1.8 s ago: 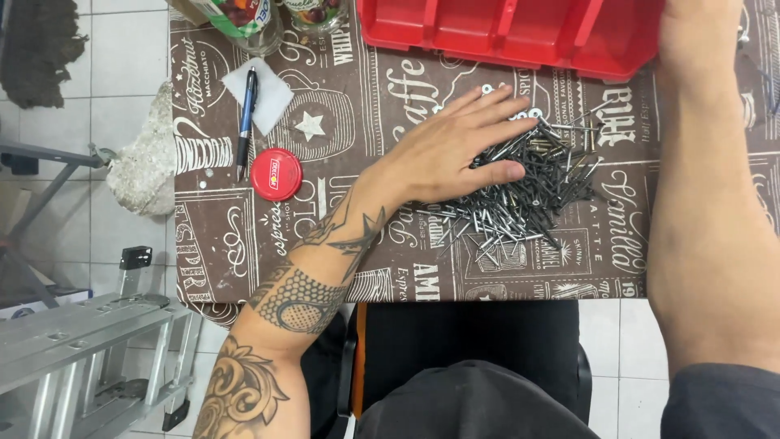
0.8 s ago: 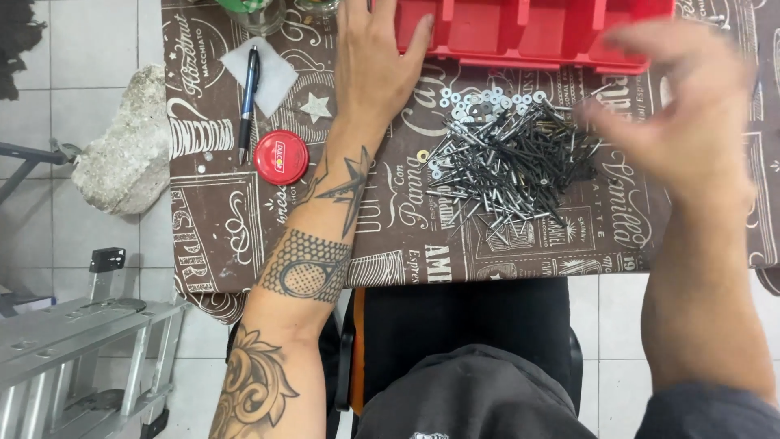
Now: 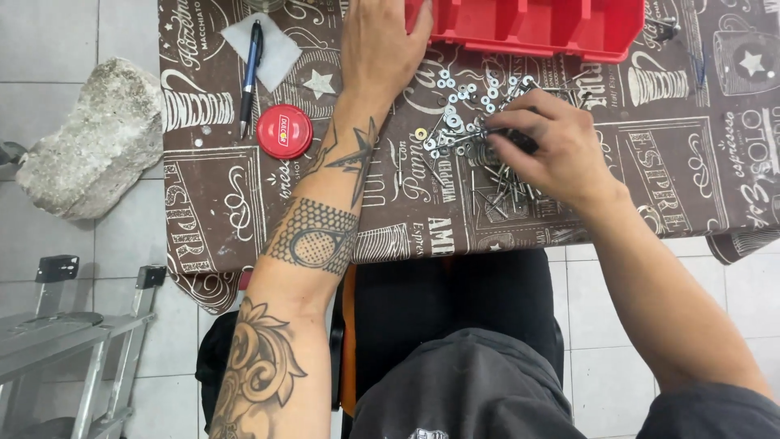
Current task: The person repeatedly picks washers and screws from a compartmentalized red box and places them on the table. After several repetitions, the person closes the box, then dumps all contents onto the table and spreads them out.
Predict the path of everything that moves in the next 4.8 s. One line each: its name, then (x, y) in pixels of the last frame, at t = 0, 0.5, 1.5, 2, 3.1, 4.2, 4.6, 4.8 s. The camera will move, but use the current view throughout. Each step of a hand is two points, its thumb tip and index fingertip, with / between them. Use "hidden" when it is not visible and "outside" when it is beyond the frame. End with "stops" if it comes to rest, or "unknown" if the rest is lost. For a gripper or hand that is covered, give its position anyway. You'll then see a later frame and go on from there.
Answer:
right hand: (489, 140)/(489, 123) (517, 155)/(569, 92) (510, 213)/(549, 126) (495, 144)/(495, 105) (434, 166)/(411, 137) (470, 288)/(479, 267) (470, 271)/(490, 263) (480, 261)/(490, 246)

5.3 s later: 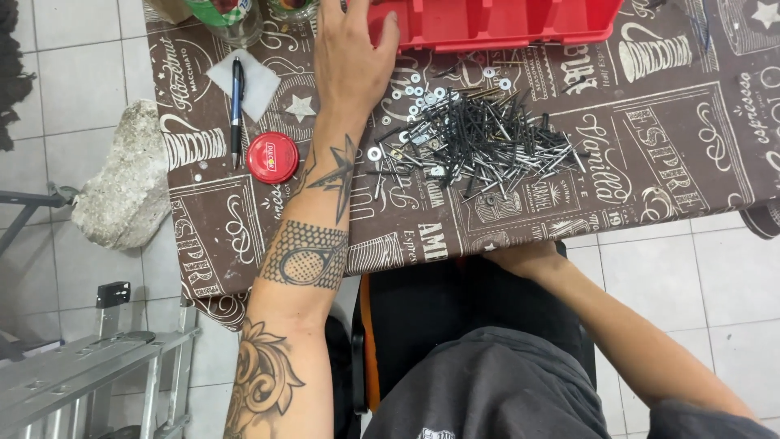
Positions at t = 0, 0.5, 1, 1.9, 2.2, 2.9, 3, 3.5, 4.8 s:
pile of screws, nails and washers: (478, 138) (478, 138) (468, 139) (464, 143) (472, 142) (460, 159) (467, 162) (473, 156) (462, 148)
left hand: (389, 15)/outside (390, 15)/outside (388, 14)/(376, 5) (420, 25)/outside (439, 42)/outside (431, 39)/outside (431, 39)/outside (431, 42)/outside (426, 38)/outside
right hand: (485, 251)/(488, 231) (526, 282)/(508, 260) (453, 178)/(463, 108) (490, 163)/(475, 126) (532, 99)/(554, 38) (446, 193)/(418, 177) (457, 182)/(446, 176) (474, 165)/(459, 158) (434, 192)/(404, 152)

